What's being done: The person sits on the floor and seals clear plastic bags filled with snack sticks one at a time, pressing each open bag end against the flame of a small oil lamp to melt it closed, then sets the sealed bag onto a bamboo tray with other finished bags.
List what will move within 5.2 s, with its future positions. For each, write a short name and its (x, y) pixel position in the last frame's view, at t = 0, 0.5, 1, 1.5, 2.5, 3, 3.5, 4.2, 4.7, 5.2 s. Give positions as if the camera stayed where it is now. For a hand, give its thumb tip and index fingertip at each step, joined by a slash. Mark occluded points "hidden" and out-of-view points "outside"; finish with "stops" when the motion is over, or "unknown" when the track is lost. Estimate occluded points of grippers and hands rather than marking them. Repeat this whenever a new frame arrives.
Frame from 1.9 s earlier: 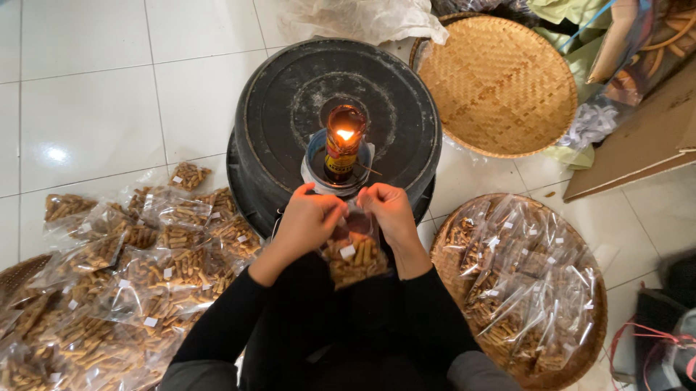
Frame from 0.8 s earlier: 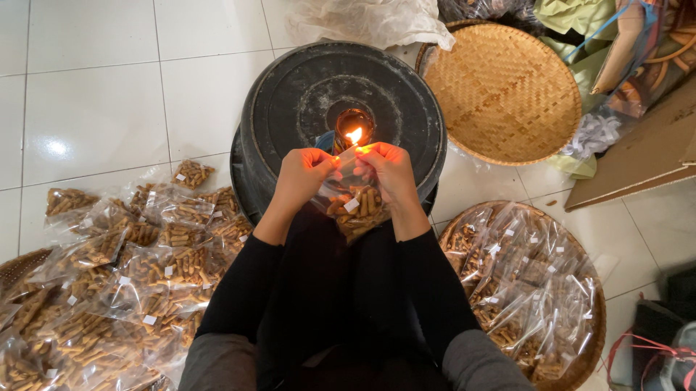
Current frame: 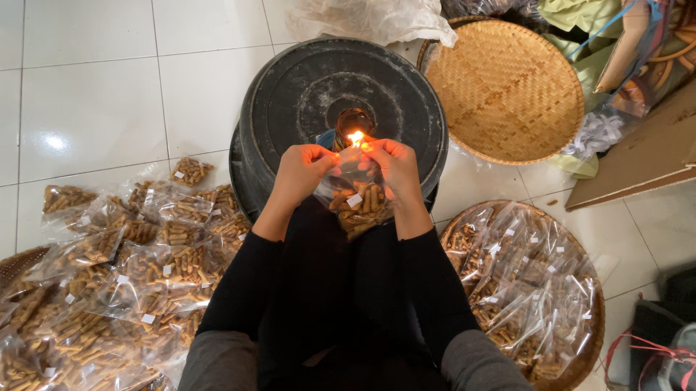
clear bag of snack sticks: (359, 198) (361, 195) (362, 191) (365, 190) (367, 188) (371, 187) (377, 186) (385, 185) (389, 184) (394, 184)
left hand: (334, 157)/(336, 164) (334, 155)/(335, 163) (333, 154)/(334, 156) (333, 152)/(335, 152) (334, 154)/(320, 140) (338, 152)/(321, 142) (344, 152)/(326, 139) (350, 150)/(327, 144) (356, 149)/(331, 146) (363, 148)/(339, 146)
right hand: (368, 146)/(365, 148) (373, 142)/(370, 144) (378, 139)/(374, 141) (384, 139)/(381, 142) (392, 139)/(390, 141) (398, 139)/(396, 140) (406, 139)/(404, 140) (416, 138)/(414, 140) (423, 140)/(421, 141) (430, 141)/(428, 142)

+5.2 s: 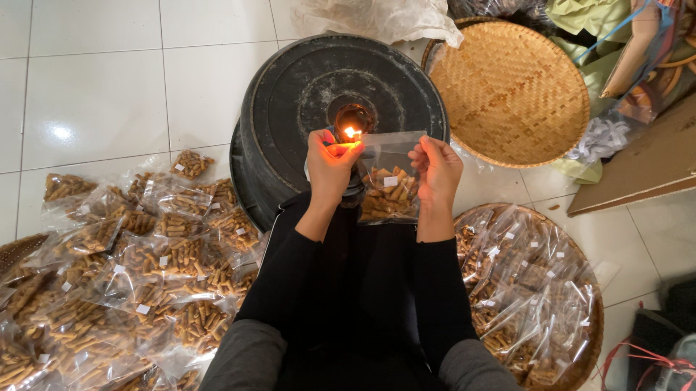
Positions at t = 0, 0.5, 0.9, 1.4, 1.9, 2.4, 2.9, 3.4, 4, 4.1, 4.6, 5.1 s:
clear bag of snack sticks: (389, 181) (385, 182) (373, 180) (351, 182) (343, 188) (358, 180) (401, 188) (378, 259) (361, 262) (366, 261) (372, 266) (364, 267)
left hand: (359, 143)/(334, 140) (350, 146)/(325, 143) (333, 149)/(311, 146) (307, 162)/(287, 157) (298, 181)/(274, 185) (320, 158)/(297, 161) (374, 177)/(350, 172) (354, 242)/(329, 246) (341, 252)/(316, 262) (341, 252)/(316, 261) (347, 254)/(322, 262) (340, 253)/(316, 259)
right hand: (427, 139)/(425, 140) (419, 135)/(418, 136) (405, 133)/(404, 134) (379, 134)/(378, 136) (368, 142)/(363, 143) (392, 137)/(389, 137) (450, 166)/(450, 162) (436, 242)/(435, 226) (371, 292)/(373, 233) (392, 281)/(395, 227) (369, 272)/(385, 243) (373, 261)/(380, 244)

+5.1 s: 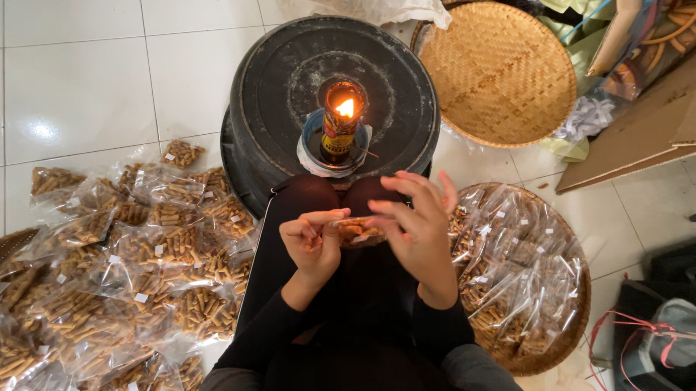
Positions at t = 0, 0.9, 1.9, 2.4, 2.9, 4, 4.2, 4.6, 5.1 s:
clear bag of snack sticks: (360, 231) (366, 235) hidden hidden (203, 274) (241, 218) stops
clear bag of snack sticks: hidden hidden (510, 278) (530, 288) (522, 291) (417, 242) (389, 246) (396, 245) (394, 240)
left hand: (336, 221)/(313, 228) (354, 219)/(359, 210) unknown
right hand: (368, 223)/(375, 207) (406, 216)/(409, 208) (509, 256)/(503, 258) (529, 267)/(548, 285) (543, 294)/(541, 297) (459, 257)/(435, 205) (415, 229)/(418, 204) (422, 216)/(419, 216) (429, 200)/(421, 199)

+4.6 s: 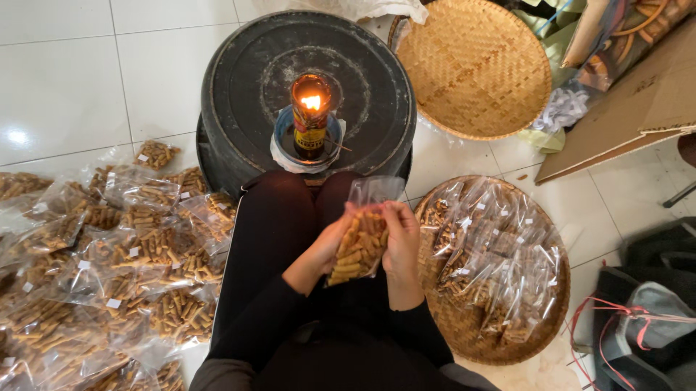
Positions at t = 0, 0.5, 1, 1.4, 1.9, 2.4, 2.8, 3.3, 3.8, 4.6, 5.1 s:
clear bag of snack sticks: (360, 237) (356, 231) (356, 230) (351, 233) (342, 237) (317, 249) (313, 246) (316, 245) (314, 246) (313, 255) (314, 256)
left hand: (344, 202)/(376, 209) (345, 191)/(349, 190) (331, 192)/(323, 176) (333, 208)/(335, 188) (324, 201)/(317, 197) (298, 207)/(297, 211) (314, 204)/(311, 198) (318, 200)/(315, 199) (313, 197)/(312, 196) (288, 211)/(287, 203) (316, 212)/(315, 215)
right hand: (387, 207)/(384, 207) (393, 190)/(385, 190) (392, 193)/(397, 189) (378, 208)/(376, 189) (360, 198)/(364, 194) (341, 208)/(343, 206) (334, 200)/(336, 202) (328, 199)/(326, 195) (320, 197)/(322, 198) (323, 208)/(326, 208) (332, 206)/(334, 206)

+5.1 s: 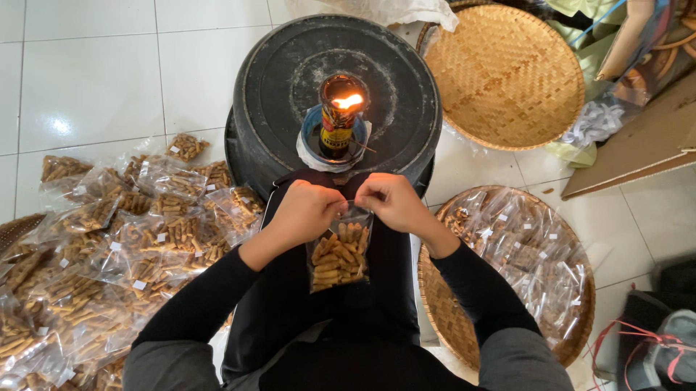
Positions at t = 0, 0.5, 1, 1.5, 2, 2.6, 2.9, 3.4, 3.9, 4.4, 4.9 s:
clear bag of snack sticks: (339, 249) (344, 215) (317, 197) (310, 182) (322, 162) (327, 154) (329, 154) (329, 153) (333, 152) stops
left hand: (344, 205)/(342, 208) (333, 173)/(334, 176) (310, 146)/(309, 150) (298, 129)/(297, 134) (302, 108)/(306, 116) (303, 101)/(311, 111) (307, 100)/(313, 110) (308, 100)/(313, 109) (307, 99)/(314, 108) stops
right hand: (358, 202)/(360, 201) (371, 166)/(359, 167) (332, 145)/(326, 149) (332, 131)/(325, 129) (342, 112)/(340, 115) (349, 107)/(344, 108) (351, 106)/(347, 107) (353, 105)/(349, 106) (360, 103)/(352, 105) (362, 101)/(355, 102) (363, 101)/(359, 102)

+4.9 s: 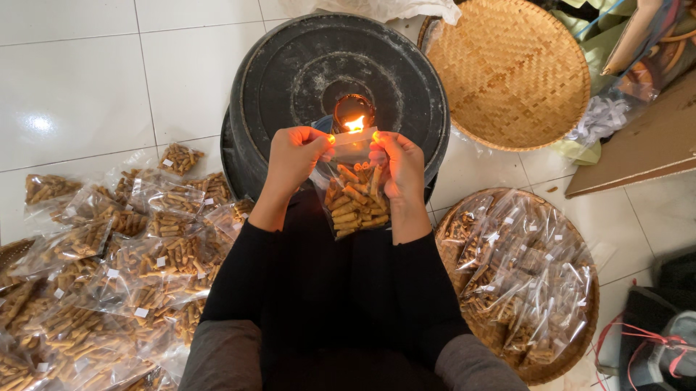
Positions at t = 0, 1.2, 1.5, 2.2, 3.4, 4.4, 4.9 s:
clear bag of snack sticks: (357, 191) (364, 189) (368, 188) (373, 187) (381, 188) (392, 189) (392, 189)
left hand: (327, 138)/(330, 142) (323, 142)/(322, 120) (327, 141)/(320, 120) (332, 140)/(319, 119) (345, 142)/(327, 125) (358, 140)/(335, 137) (357, 141)/(335, 139)
right hand: (383, 135)/(378, 135) (394, 132)/(390, 133) (397, 132)/(394, 132) (405, 132)/(402, 133) (419, 136)/(417, 135) (432, 137)/(429, 138) (431, 137)/(429, 138)

